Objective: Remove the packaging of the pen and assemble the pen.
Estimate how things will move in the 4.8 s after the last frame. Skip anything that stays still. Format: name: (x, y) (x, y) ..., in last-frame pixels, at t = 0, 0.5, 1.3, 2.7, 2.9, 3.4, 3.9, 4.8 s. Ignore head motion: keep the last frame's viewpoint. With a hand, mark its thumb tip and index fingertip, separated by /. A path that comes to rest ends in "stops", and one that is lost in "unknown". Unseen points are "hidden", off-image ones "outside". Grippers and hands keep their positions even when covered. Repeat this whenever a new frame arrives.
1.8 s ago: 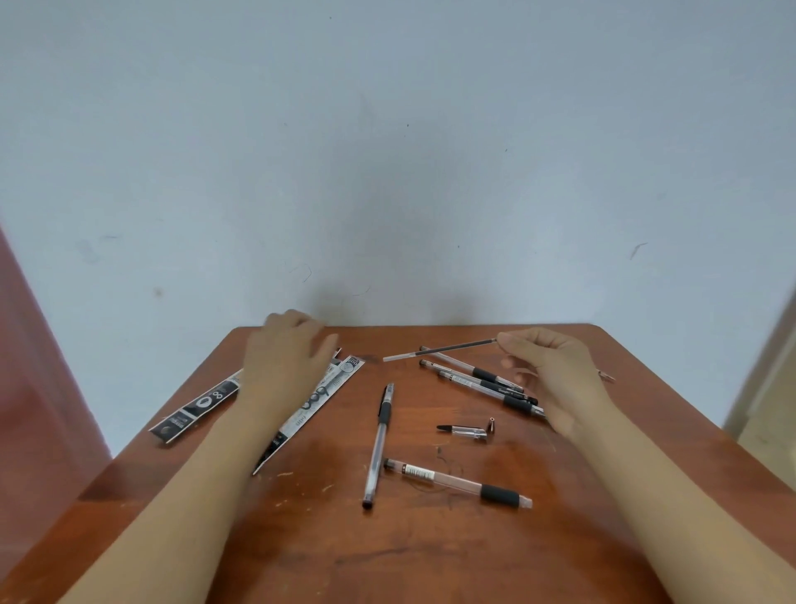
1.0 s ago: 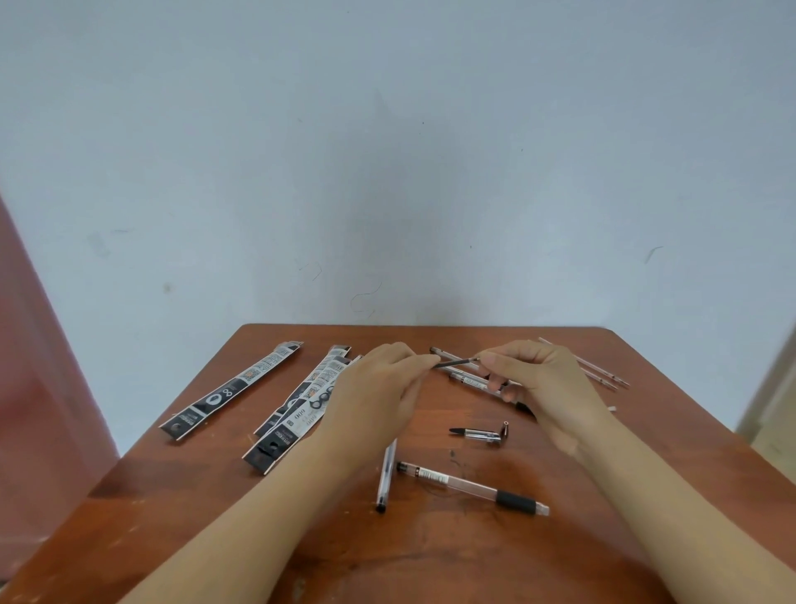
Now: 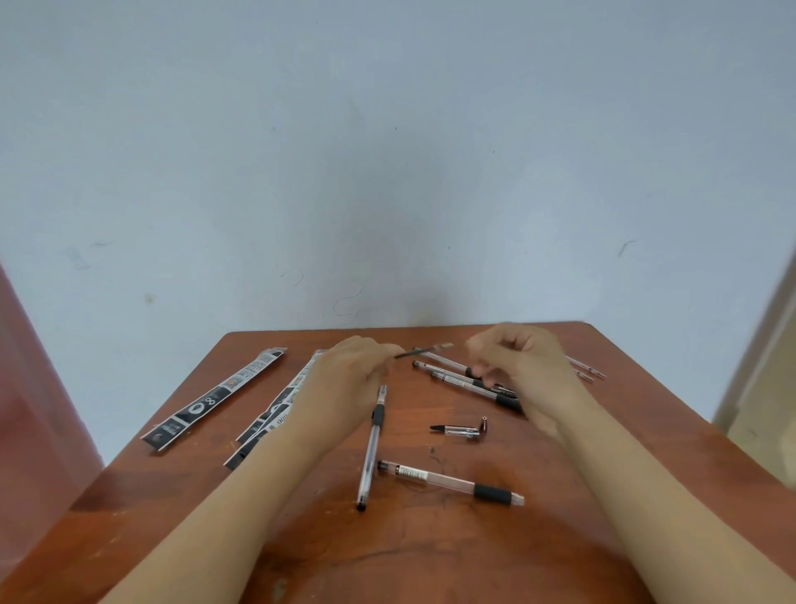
black ink refill: (400, 355) (383, 366) (401, 367) (534, 334) (536, 340) (534, 324) (527, 309) (493, 328)
clear pen barrel with black grip: (450, 483) (450, 483) (450, 483) (450, 483) (454, 484) (423, 383) (409, 375) (410, 376)
left hand: (378, 355)/(399, 355) (379, 366)/(391, 358) (395, 370)/(408, 360) (469, 452)/(475, 431) (483, 490)/(488, 461) (440, 383)/(449, 386) (427, 373)/(434, 372) (431, 372)/(441, 369)
right hand: (471, 346)/(470, 350) (600, 357)/(594, 363) (594, 402)/(605, 403) (563, 321)/(554, 322) (562, 322)/(555, 323) (530, 320)/(537, 301) (530, 296)/(537, 294) (481, 329)/(483, 318)

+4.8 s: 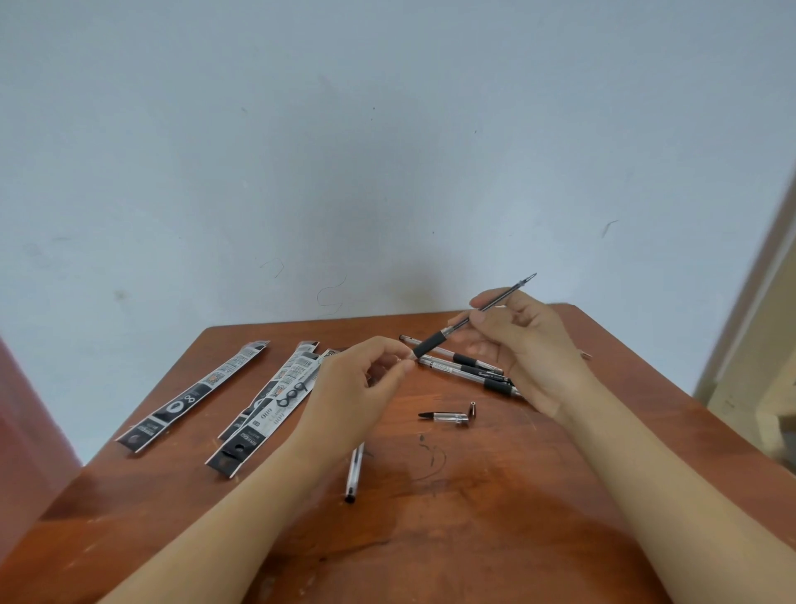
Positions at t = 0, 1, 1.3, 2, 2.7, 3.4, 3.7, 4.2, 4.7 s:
metal pen nose cone: (473, 408) (470, 410) (469, 386) (466, 319) (452, 347) (455, 355) stops
left hand: (417, 359)/(427, 355) (406, 351)/(414, 346) (405, 351)/(413, 345) (408, 358)/(416, 349) (408, 365)/(417, 352) stops
right hand: (467, 313)/(468, 302) (456, 393)/(450, 394) (463, 403)/(451, 404) (464, 320)/(464, 310) (449, 343)/(448, 337) (443, 333)/(451, 361) (451, 357)/(452, 352) (445, 339)/(442, 339) (444, 339)/(448, 361)

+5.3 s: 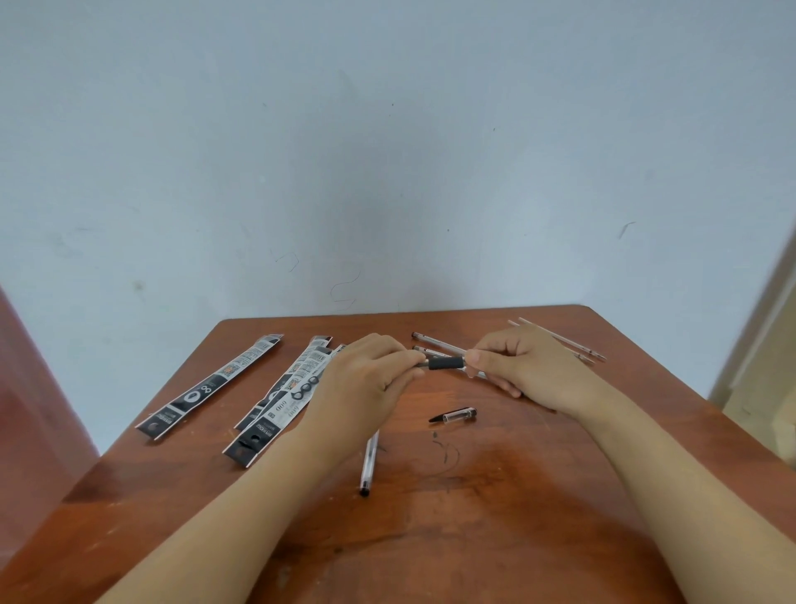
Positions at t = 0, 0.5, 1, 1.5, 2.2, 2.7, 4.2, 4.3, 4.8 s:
clear pen barrel with black grip: (410, 364) (394, 349) (375, 351) (387, 366) (396, 373) (400, 377) (409, 400) (417, 420) (411, 444)
clear pen cap with black clip: (454, 415) (454, 415) (460, 365) (474, 360) (472, 368) (473, 372) (438, 344) (426, 355) (401, 381)
metal pen nose cone: (470, 362) (456, 337) (432, 341) (444, 361) hidden hidden hidden hidden hidden
clear pen cap with black clip: (543, 396) (543, 396) (543, 396) (543, 396) (543, 396) (543, 396) (543, 396) (543, 396) (531, 380)
left hand: (423, 363)/(424, 361) (405, 348)/(403, 343) (382, 352)/(389, 341) (401, 361)/(406, 357) (403, 376)/(410, 368) (407, 386)/(412, 381) (422, 369)/(411, 387) (428, 379)/(411, 402) (417, 401)/(396, 422)
right hand: (461, 347)/(469, 375) (459, 332)/(457, 360) (459, 367)/(457, 364) (451, 360)/(448, 353) (446, 368)/(439, 361) (445, 374)/(437, 366) (515, 319)/(525, 353) (504, 342)/(517, 364) (524, 393)/(532, 380)

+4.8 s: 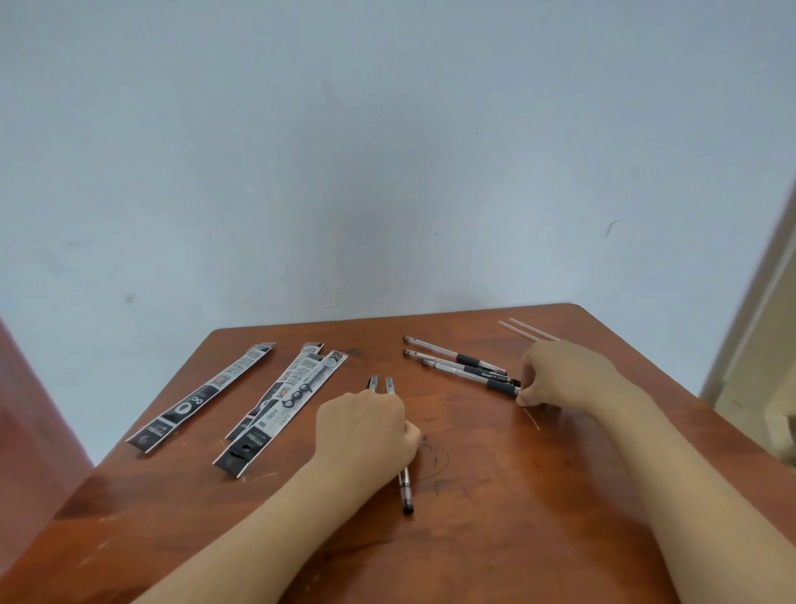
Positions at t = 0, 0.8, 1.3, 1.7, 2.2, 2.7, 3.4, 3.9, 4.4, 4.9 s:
clear pen barrel with black grip: (481, 380) (451, 344) (420, 352) (405, 369) (405, 372) (409, 372) (418, 380) (363, 366) (380, 372) (391, 382)
clear pen cap with black clip: (520, 382) (499, 357) (471, 360) (456, 361) (461, 360) (461, 364) (469, 368) (547, 324) (457, 395) (454, 401)
metal pen nose cone: hidden hidden hidden hidden hidden hidden hidden (410, 349) (428, 358) (439, 362)
left hand: (407, 406)/(386, 427) (399, 392)/(383, 359) (392, 357)/(389, 326) (407, 368)/(413, 364) (407, 366)/(416, 368) (418, 360)/(424, 364) (424, 366)/(430, 378) (378, 350)/(385, 363) (390, 364)/(395, 358) (406, 372)/(408, 363)
right hand: (514, 393)/(522, 380) (491, 351)/(488, 362) (460, 358)/(456, 365) (442, 355)/(440, 363) (441, 359)/(439, 365) (451, 361)/(447, 366) (464, 366)/(456, 374) (515, 333)/(516, 334) (448, 395)/(440, 395) (447, 361)/(440, 369)

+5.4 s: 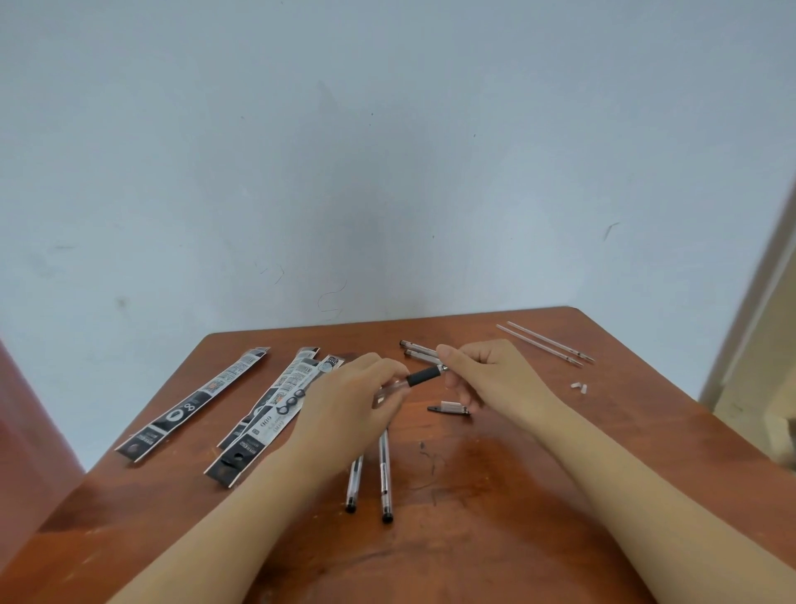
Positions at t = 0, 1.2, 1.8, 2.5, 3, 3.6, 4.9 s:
clear pen barrel with black grip: (398, 385) (391, 392) (392, 393) (392, 391) (390, 392) (375, 381) (390, 390)
metal pen nose cone: (444, 367) (437, 380) (439, 380) (444, 377) (438, 379) (486, 367) (496, 409)
left hand: (411, 387)/(412, 377) (400, 383)/(414, 399) (399, 383)/(415, 381) (400, 381)/(416, 377) (401, 381)/(416, 377) (384, 372)/(399, 365) (401, 383)/(412, 375)
right hand: (434, 338)/(445, 386) (424, 372)/(428, 385) (429, 372)/(433, 384) (427, 381)/(424, 369) (430, 372)/(431, 380) (481, 371)/(472, 369) (440, 367)/(439, 371)

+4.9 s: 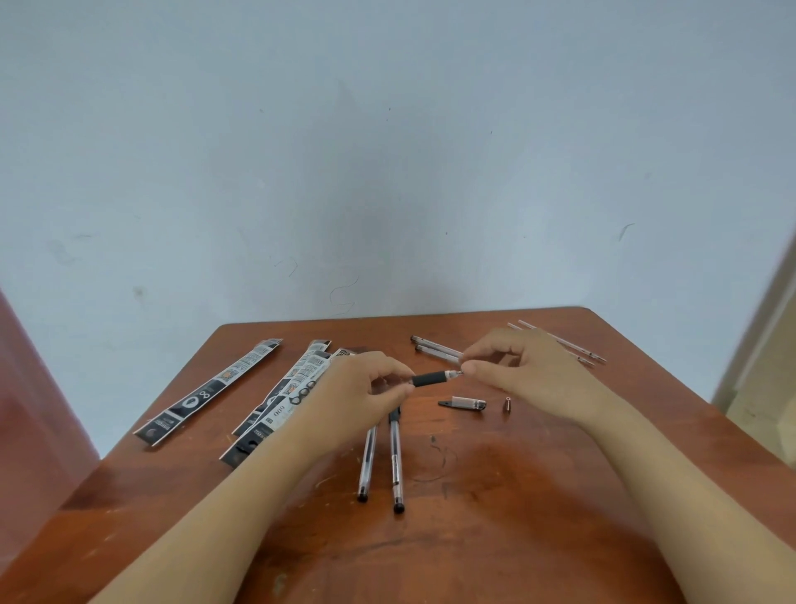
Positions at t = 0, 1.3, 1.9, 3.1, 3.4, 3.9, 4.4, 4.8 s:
clear pen barrel with black grip: (403, 384) (461, 426) (465, 452) hidden hidden (459, 452) stops
empty clear refill: (458, 372) (598, 319) (562, 341) stops
black and white refill packet: (289, 408) (289, 408) (289, 408) (320, 375) (303, 380) (382, 360) (394, 371) (392, 373)
left hand: (414, 377)/(424, 369) (470, 427)/(480, 435) (477, 443)/(494, 430) (311, 376)/(317, 369) (305, 354)/(304, 362) (384, 344)/(396, 344) (401, 355)/(416, 352) (404, 358)/(420, 348)
right hand: (454, 362)/(453, 365) (616, 322)/(603, 323) (596, 365)/(582, 370) (382, 438)/(374, 400) (379, 440)/(372, 402) (427, 347)/(433, 318) (431, 342)/(454, 291) (449, 337)/(453, 294)

